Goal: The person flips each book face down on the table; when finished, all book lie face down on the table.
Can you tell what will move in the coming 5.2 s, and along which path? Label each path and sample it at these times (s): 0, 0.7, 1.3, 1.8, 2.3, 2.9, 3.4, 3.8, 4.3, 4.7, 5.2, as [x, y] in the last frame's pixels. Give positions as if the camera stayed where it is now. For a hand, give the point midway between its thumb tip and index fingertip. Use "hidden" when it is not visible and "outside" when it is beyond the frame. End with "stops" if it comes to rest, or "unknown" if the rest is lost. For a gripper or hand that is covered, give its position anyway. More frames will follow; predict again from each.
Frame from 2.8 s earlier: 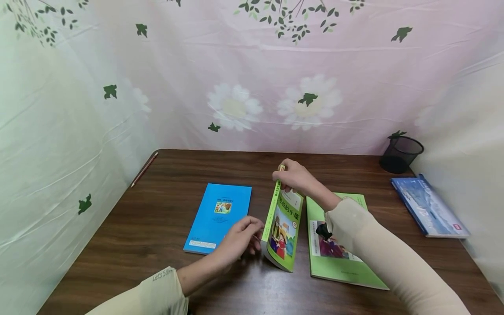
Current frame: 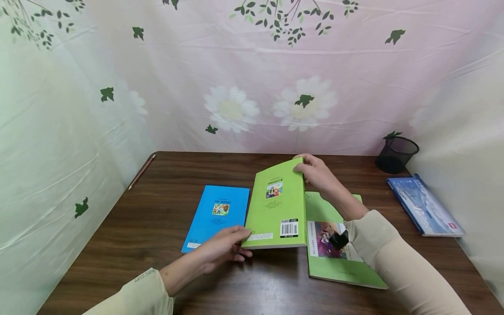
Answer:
small lime-green book: [276, 206] [273, 209] [274, 213] [274, 216] [273, 219] [273, 222] [273, 224] stops
left hand: [255, 235] [251, 234] [251, 236] [250, 236] [250, 237] [249, 240] [250, 242] [249, 242] [247, 246] [249, 251] [244, 254]
right hand: [298, 164] [297, 170] [299, 177] [298, 182] [299, 182] [299, 183] [299, 186] [299, 188] stops

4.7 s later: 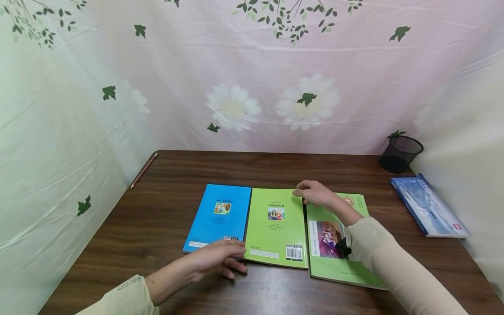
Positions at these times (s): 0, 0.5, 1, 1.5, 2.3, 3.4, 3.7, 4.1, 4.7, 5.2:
left hand: [250, 251] [245, 254] [250, 262] [257, 273] [255, 272] [253, 272] [253, 272] [255, 272] [286, 258] [298, 256]
right hand: [300, 190] [300, 190] [300, 190] [303, 193] [302, 193] [302, 195] [302, 195] [302, 195] [309, 192] [343, 194]

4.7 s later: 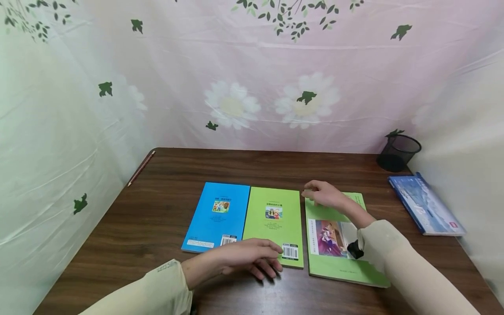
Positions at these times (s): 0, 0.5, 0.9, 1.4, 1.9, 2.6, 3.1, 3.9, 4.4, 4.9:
left hand: [285, 257] [297, 255] [301, 255] [314, 259] [324, 266] [325, 267] [326, 266] [327, 272] [321, 271] [326, 272]
right hand: [308, 191] [341, 193] [352, 194] [359, 198] stops

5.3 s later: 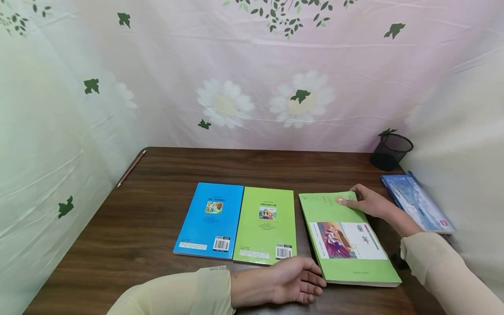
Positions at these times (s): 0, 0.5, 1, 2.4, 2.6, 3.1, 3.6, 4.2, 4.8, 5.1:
large light-green book: [345, 238] [345, 238] [338, 231] [330, 226] [331, 225] [331, 224] [336, 218] [339, 217] [344, 217] [345, 217]
left hand: [326, 278] [330, 273] [322, 256] [312, 242] [314, 242] [317, 244] [323, 243] [331, 244] [335, 239] [336, 242]
right hand: [352, 200] [353, 201] [352, 200] [317, 170] [318, 171] [321, 173] [324, 172] [329, 170] [334, 168] [333, 166]

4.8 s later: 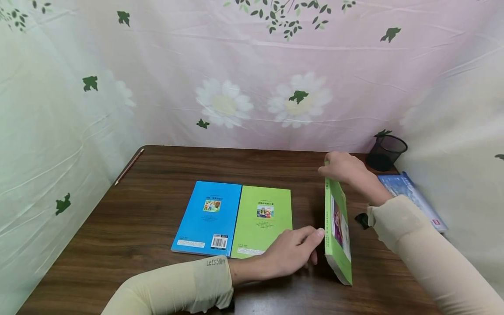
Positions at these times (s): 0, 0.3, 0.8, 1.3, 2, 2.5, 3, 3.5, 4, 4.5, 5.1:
large light-green book: [336, 223] [338, 222] [337, 220] [339, 219] [339, 218] [336, 216] [334, 213] [334, 209] [335, 209] [338, 212] [338, 215]
left hand: [329, 243] [329, 245] [325, 243] [323, 243] [320, 243] [319, 243] [316, 240] [316, 242] [316, 245] [314, 249] [313, 250]
right hand: [330, 172] [330, 169] [331, 167] [337, 165] [341, 162] [343, 160] [348, 157] [352, 156] [355, 157] [355, 162] [355, 169]

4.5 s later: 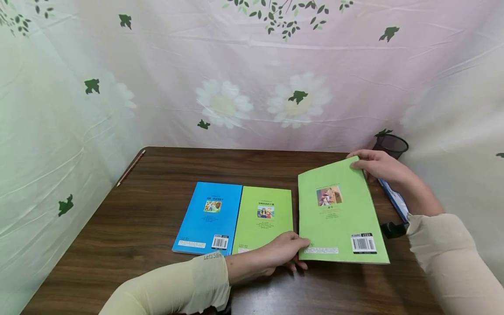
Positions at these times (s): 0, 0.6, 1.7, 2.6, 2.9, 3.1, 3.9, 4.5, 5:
large light-green book: [338, 212] [338, 215] [338, 219] [336, 223] [336, 224] [334, 224] [333, 228] stops
left hand: [314, 249] [313, 250] [315, 249] [312, 251] [313, 252] [312, 253] [314, 257] [315, 259] [317, 262]
right hand: [355, 161] [355, 169] [359, 174] [357, 176] [356, 179] [355, 180] [351, 186] [351, 190] [350, 190]

